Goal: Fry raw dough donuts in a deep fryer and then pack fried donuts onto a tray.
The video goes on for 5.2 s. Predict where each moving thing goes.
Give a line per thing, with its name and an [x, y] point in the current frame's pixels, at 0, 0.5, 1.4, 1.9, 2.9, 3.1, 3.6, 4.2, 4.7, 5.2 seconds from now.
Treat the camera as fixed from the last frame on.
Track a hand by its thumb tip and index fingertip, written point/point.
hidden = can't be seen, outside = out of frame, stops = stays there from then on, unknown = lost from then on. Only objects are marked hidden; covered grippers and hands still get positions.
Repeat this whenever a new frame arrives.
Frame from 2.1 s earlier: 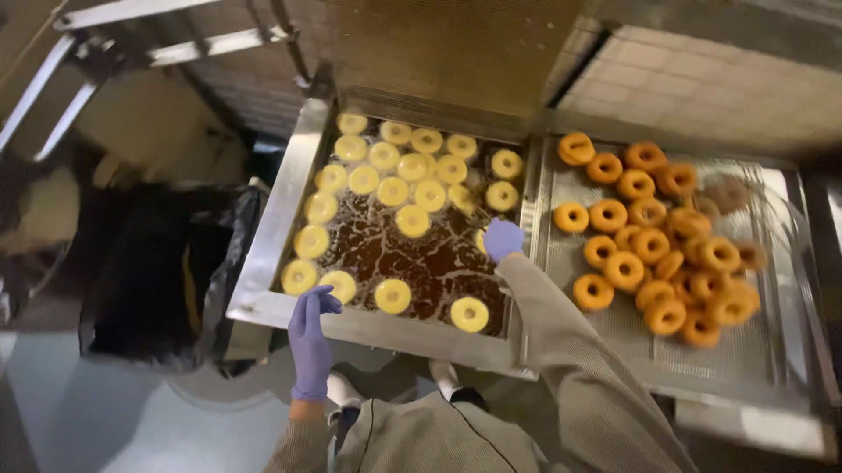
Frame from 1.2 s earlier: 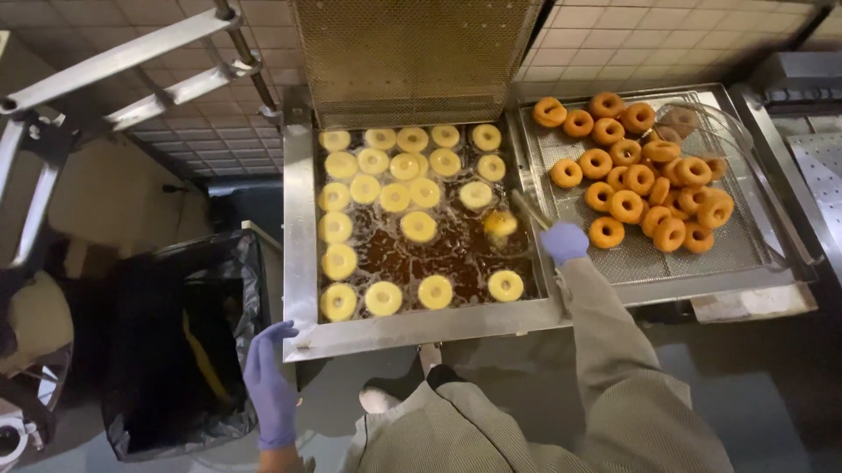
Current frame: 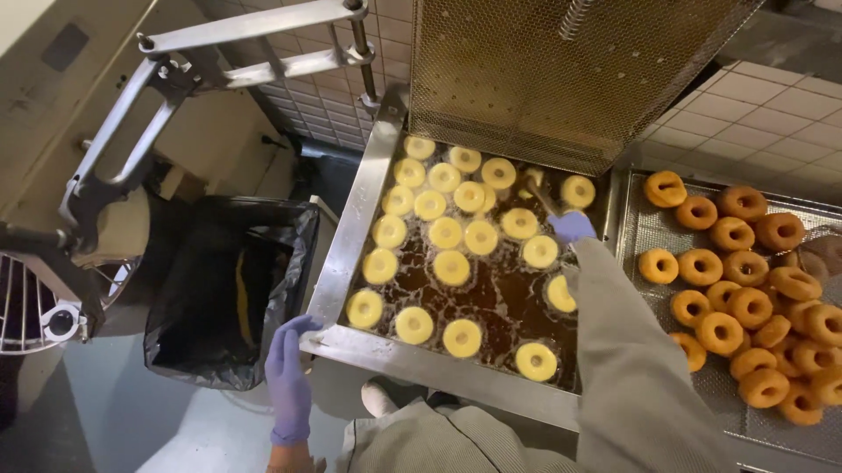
metal tongs: [545, 200] [523, 190] [501, 211] [475, 238] [483, 177] [485, 164] [444, 160] [427, 200] [432, 222] [422, 240]
pale dough donut: [530, 181] [546, 220] [546, 220] [546, 220] hidden hidden hidden hidden hidden hidden
pale dough donut: [497, 173] [501, 177] [520, 196] stops
left hand: [291, 332]/[309, 317] [299, 331]/[317, 316] [263, 346]/[283, 325] [273, 333]/[294, 314] [247, 358]/[268, 340] [244, 361]/[261, 340] [234, 381]/[249, 360] [243, 360]/[260, 341] [252, 353]/[270, 334] [254, 353]/[272, 332]
right hand: [547, 216]/[563, 229] [531, 210]/[540, 198] [514, 233]/[528, 234] [493, 251]/[493, 233] [493, 186]/[500, 184] [490, 181]/[504, 186] [456, 166]/[460, 165] [435, 212]/[449, 200] [448, 228]/[453, 222] [446, 250]/[446, 243]

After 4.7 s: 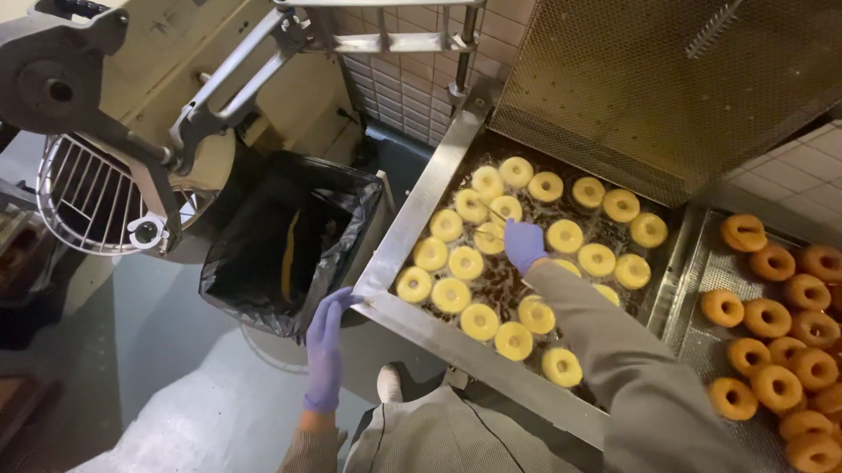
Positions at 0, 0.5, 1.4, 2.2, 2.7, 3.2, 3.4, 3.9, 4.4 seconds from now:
metal tongs: [495, 223] [484, 238] [526, 312] [468, 289] [464, 301] [463, 309] [472, 312] [491, 339] [517, 369]
pale dough donut: [413, 284] [413, 284] [413, 284] [413, 284] [413, 284] [413, 284] [443, 282] [481, 281] [481, 281]
pale dough donut: [450, 294] [450, 294] [450, 294] [450, 294] [450, 294] [450, 294] [450, 294] [486, 347] [566, 360]
left hand: [334, 304]/[350, 290] [337, 304]/[353, 289] [362, 301]/[381, 290] [365, 288]/[382, 285] [321, 302]/[340, 292] [335, 293]/[355, 284] [329, 295]/[349, 284] [375, 291]/[393, 284] [414, 288]/[432, 286]
right hand: [510, 232]/[515, 227] [506, 252]/[507, 245] [534, 338]/[553, 330] [488, 319]/[488, 295] [480, 328]/[493, 318] [457, 333]/[474, 323] [484, 342]/[497, 338] [498, 369]/[512, 367] [520, 395]/[539, 390]

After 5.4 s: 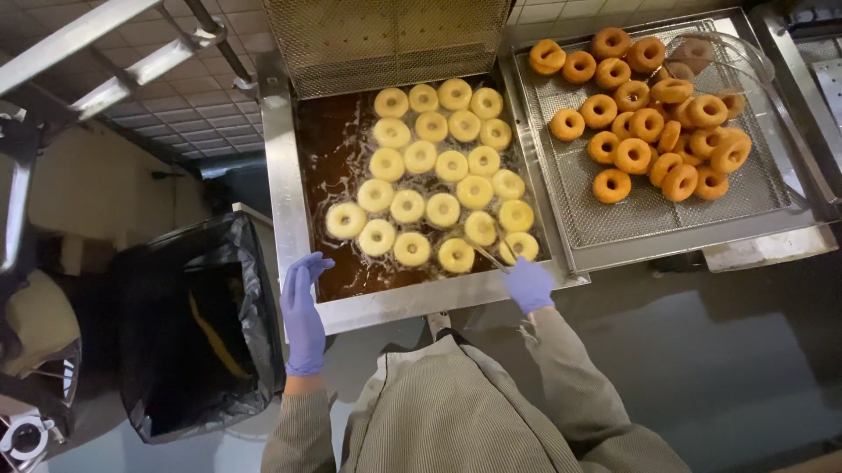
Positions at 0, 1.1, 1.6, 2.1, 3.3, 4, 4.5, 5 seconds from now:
metal tongs: [497, 250] [536, 243] [512, 193] [525, 217] [779, 192] stops
perforated metal fryer lid: [388, 42] [388, 42] [388, 42] [388, 42] [380, 172] [399, 177] stops
left hand: [302, 268]/[320, 256] [293, 284]/[311, 271] [389, 171]/[382, 147] [375, 10]/outside [376, 308]/[385, 300] [436, 307]/[426, 313] [410, 371]/[408, 359] [470, 326]/[465, 317]
right hand: [506, 270]/[520, 268] [547, 266]/[564, 267] [523, 216]/[537, 203] [534, 248]/[548, 231] [784, 229]/[806, 230] [744, 299]/[738, 285] [491, 277]/[474, 259] [525, 277]/[512, 260]

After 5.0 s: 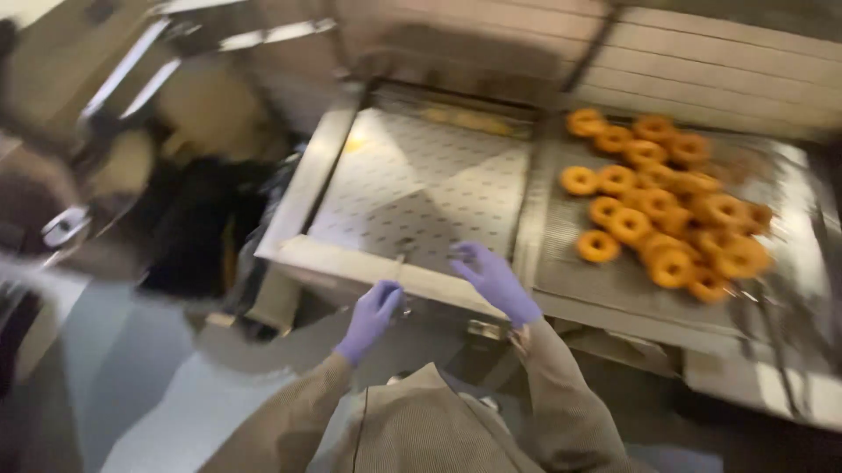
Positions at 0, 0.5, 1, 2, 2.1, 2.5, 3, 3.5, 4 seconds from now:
left hand: [400, 294]/[403, 288] [730, 406]/[733, 402] [756, 384]/[747, 387] [668, 459]/[661, 453] outside outside outside outside outside
right hand: [456, 265]/[457, 250] [771, 468]/[780, 454] outside outside/[832, 429] [813, 460]/[792, 447] outside outside outside outside

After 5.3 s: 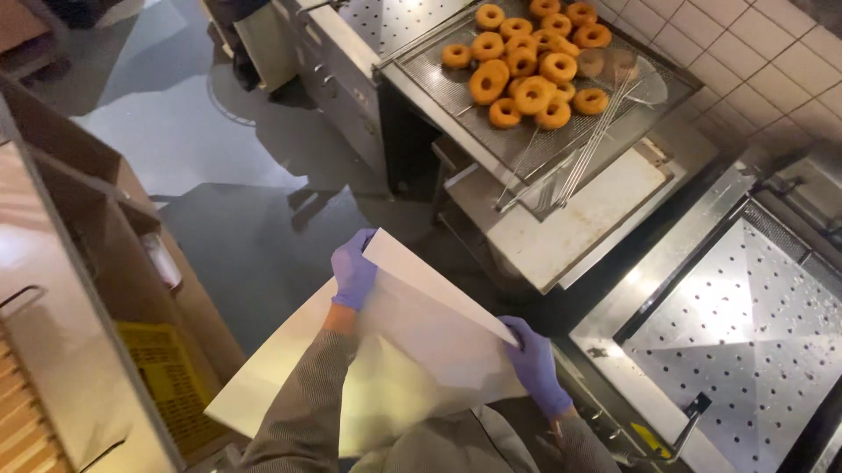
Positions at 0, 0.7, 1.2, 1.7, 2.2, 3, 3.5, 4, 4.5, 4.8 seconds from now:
metal tongs: [526, 171] [526, 171] [526, 171] [526, 171] [526, 171] [526, 171] [526, 171] [526, 171] [526, 171] [542, 158]
white paper sheet: [388, 348] [490, 294] [519, 292] [541, 295] [557, 278] [437, 284] [301, 252] [348, 180] [355, 184] [349, 199]
white baking tray: [566, 223] [566, 223] [566, 223] [566, 223] [566, 223] [443, 288] [301, 255] [347, 187] [354, 189] [348, 203]
left hand: [378, 243]/[377, 230] [434, 270]/[441, 285] [437, 256]/[432, 263] [445, 247]/[440, 235] [498, 284]/[492, 263] [377, 297]/[374, 314] [166, 293]/[164, 305] [238, 217]/[245, 236] [241, 194]/[246, 217] [241, 203]/[238, 239]
right hand: [506, 339]/[504, 316] [566, 256]/[568, 259] [593, 255]/[594, 264] [620, 228]/[621, 235] [634, 209]/[639, 211] [575, 252]/[580, 257] [442, 248]/[451, 253] [461, 149]/[471, 148] [436, 157]/[454, 141] [493, 200]/[541, 190]

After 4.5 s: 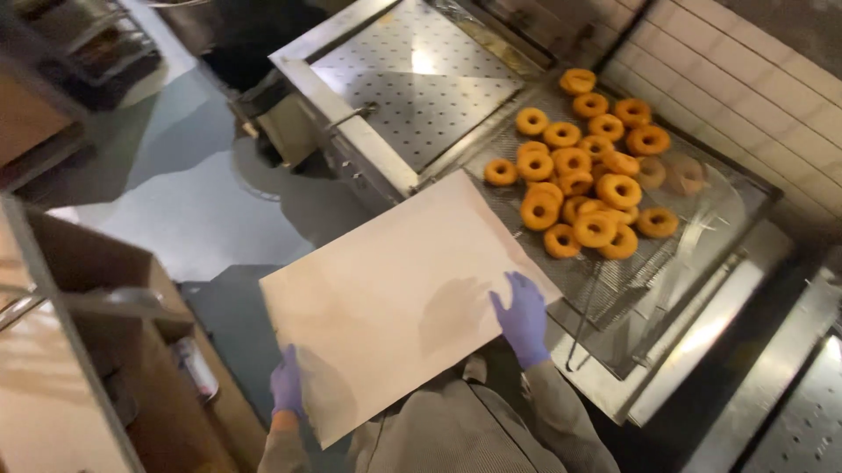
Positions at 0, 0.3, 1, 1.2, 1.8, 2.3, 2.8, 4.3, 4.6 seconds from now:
metal tongs: [592, 309] [622, 308] [623, 336] [585, 314] [496, 293] [493, 218] [494, 279] [579, 279] [566, 279]
white paper sheet: [401, 305] [395, 313] [385, 305] [385, 305] [385, 311] [381, 307] [380, 308] stops
golden fried donut: [562, 240] [562, 240] [562, 240] [562, 240] [470, 249] [461, 197] stops
golden fried donut: [500, 172] [500, 172] [500, 172] [500, 172] [500, 172] [500, 172] [475, 234] stops
golden fried donut: [539, 210] [539, 210] [539, 210] [539, 210] [539, 210] [539, 210] [539, 210] [539, 210] [534, 231]
left hand: [290, 346]/[296, 359] [290, 347]/[290, 379] [285, 345]/[284, 358] [284, 346]/[284, 362] [276, 341]/[273, 361] [276, 336]/[276, 358] [273, 338]/[271, 360] [277, 345]/[271, 372] [277, 342]/[271, 369]
right hand: [493, 295]/[511, 275] [563, 337]/[619, 326] [603, 378]/[630, 377] [590, 364]/[587, 357] [505, 331]/[495, 324] [500, 232]/[486, 241] [507, 302]/[491, 310] [591, 317]/[588, 334] [587, 313]/[583, 324]

